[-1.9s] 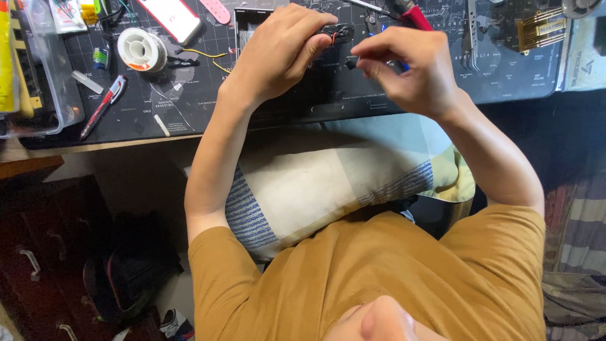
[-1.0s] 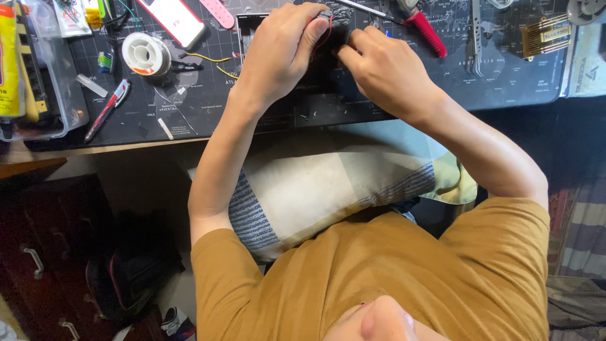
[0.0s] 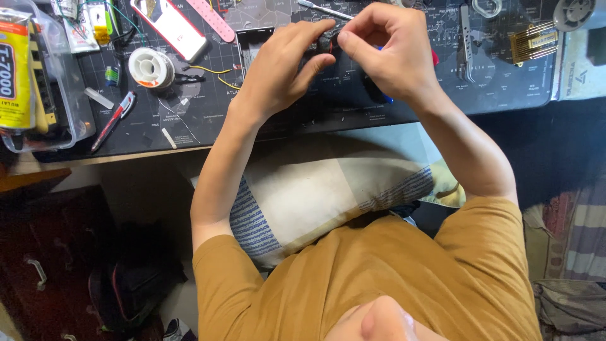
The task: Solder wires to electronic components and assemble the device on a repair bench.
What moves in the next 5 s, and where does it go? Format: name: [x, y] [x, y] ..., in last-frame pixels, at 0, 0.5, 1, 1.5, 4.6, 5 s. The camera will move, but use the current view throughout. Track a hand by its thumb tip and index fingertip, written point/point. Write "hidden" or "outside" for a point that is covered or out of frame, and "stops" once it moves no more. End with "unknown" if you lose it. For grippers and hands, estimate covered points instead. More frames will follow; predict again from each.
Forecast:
black battery pack: [327, 43] [331, 44] [330, 35] [328, 41] [334, 27] [333, 27]
left hand: [329, 54]/[331, 25] [338, 55]/[334, 27] [346, 60]/[320, 37] [323, 34]/[320, 47] [327, 35]/[336, 17] [327, 34]/[333, 17]
right hand: [341, 32]/[344, 40] [341, 29]/[352, 44] [337, 26]/[344, 42] [334, 30]/[344, 47] [344, 7]/[372, 14] [340, 13]/[338, 15]

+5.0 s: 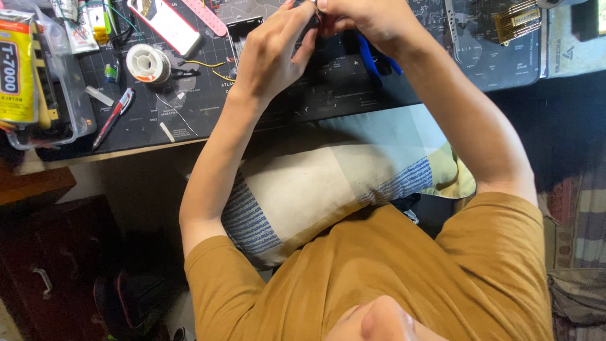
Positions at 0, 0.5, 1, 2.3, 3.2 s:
left hand: [311, 27]/[313, 10] [310, 29]/outside [311, 24]/[318, 2] [309, 21]/[318, 9] [303, 16]/outside
right hand: [322, 7]/[320, 9] [319, 2]/[320, 7] [315, 3]/[316, 8] outside outside

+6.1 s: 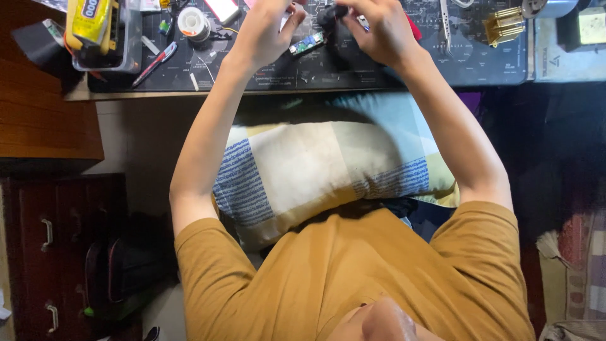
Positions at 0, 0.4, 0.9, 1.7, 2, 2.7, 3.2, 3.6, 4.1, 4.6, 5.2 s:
black battery pack: [330, 19] [334, 22] [340, 15] [336, 10] [335, 9] [332, 12] [338, 21] [341, 33] stops
green and blue circuit board: [307, 44] [311, 38] [304, 42] [302, 45] [303, 47] [296, 54] stops
short yellow wire: [227, 29] [227, 29] [227, 29] [227, 29] [227, 29] [227, 29] [227, 29] [227, 29] [243, 32] [233, 13] outside
left hand: [302, 14]/[302, 9] [310, 35]/[305, 12] [303, 44]/[290, 38] [303, 44]/[292, 42] [304, 45]/[293, 45] [212, 5]/outside [220, 17]/[227, 16] [221, 26]/[230, 18] [234, 22]/[227, 28] [225, 18]/[223, 19] outside
right hand: [345, 16]/[338, 3] [352, 31]/[351, 28] [349, 27]/[353, 31] [315, 46]/[329, 34] [319, 40]/[326, 39] [322, 52]/[328, 36] [335, 49]/outside [332, 46]/[334, 9] [332, 46]/[338, 4] [329, 47]/[337, 1] [330, 48]/[340, 15]

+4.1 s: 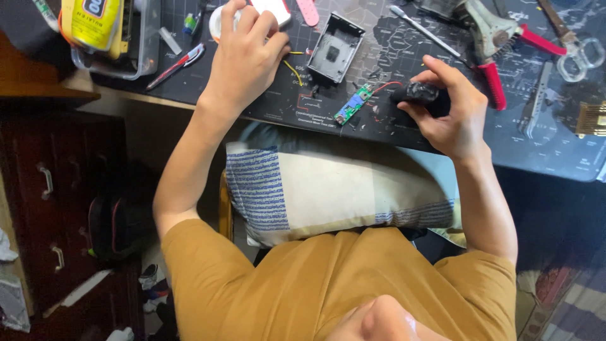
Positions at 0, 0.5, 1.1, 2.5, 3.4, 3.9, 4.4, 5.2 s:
black battery pack: [421, 95] [423, 92] [421, 97] [434, 94] [440, 95] [435, 96] [432, 96] [430, 92]
short yellow wire: [294, 53] [286, 25] [284, 7] [421, 112] [425, 107] [423, 101] [419, 100] [415, 100]
left hand: [285, 36]/[275, 45] [274, 28]/[272, 32] [278, 13]/[281, 12] [415, 103]/[420, 100] [423, 99]/[432, 97] [423, 100]/[423, 97] [414, 101]/[415, 101] [420, 95]/[421, 97]
right hand: [399, 99]/[427, 61] [395, 99]/[428, 59] [397, 102]/[424, 75] [438, 80]/[443, 84] [425, 115]/[428, 111] [430, 104]/[437, 99] [428, 100]/[443, 96] [420, 104]/[420, 99]

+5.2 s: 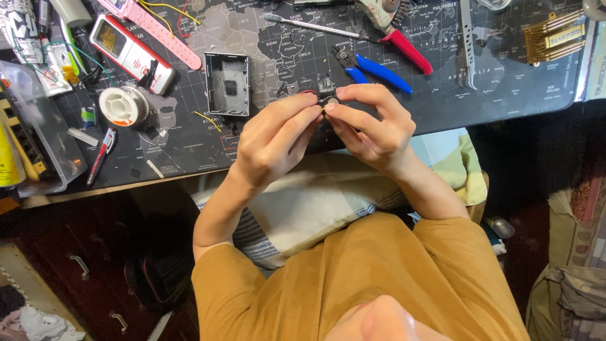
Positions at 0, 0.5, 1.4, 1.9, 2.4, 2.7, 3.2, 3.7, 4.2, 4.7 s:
black battery pack: [329, 102] [329, 105] [338, 104] [351, 89] [346, 97] stops
short yellow wire: [322, 111] [323, 109] [329, 106] [345, 90] [340, 99] stops
black-handled soldering iron: hidden hidden hidden hidden [448, 157] [425, 151] [414, 154] [412, 153] [407, 155] [406, 157]
left hand: [318, 110]/[320, 111] [318, 109]/[317, 109] [321, 108]/[321, 108] [336, 100]/[335, 93] [331, 104]/[330, 101] [333, 103]/[332, 100] [335, 105]/[331, 100] [333, 105]/[329, 100] [331, 102]/[331, 102] [330, 99]/[330, 100]
right hand: [331, 110]/[327, 107] [330, 112]/[346, 92] outside unknown

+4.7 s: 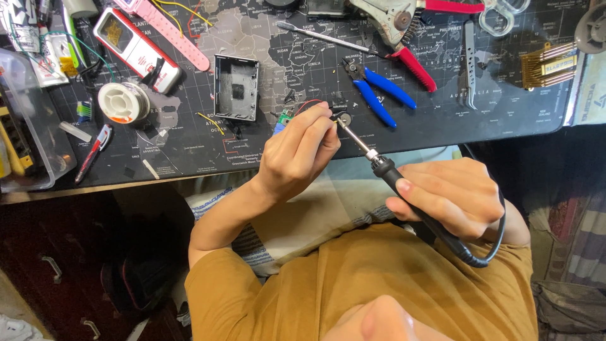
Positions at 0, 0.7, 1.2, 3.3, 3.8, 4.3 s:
black battery pack: [342, 119] [342, 119] [340, 118] [353, 113] [350, 114] [346, 109]
short yellow wire: [335, 120] [335, 119] hidden [346, 111] [344, 110] [339, 106]
black-handled soldering iron: [399, 183] [398, 183] [453, 181] hidden hidden hidden
left hand: [328, 122]/[328, 123] [328, 124]/[327, 122] [325, 120]/[327, 121] [337, 111]/[334, 109] [335, 110]/[332, 110] [329, 108]/[328, 106]
right hand: [393, 203]/[405, 185] [392, 201]/[402, 185] [386, 178]/[409, 171] [574, 64]/[590, 61] unknown

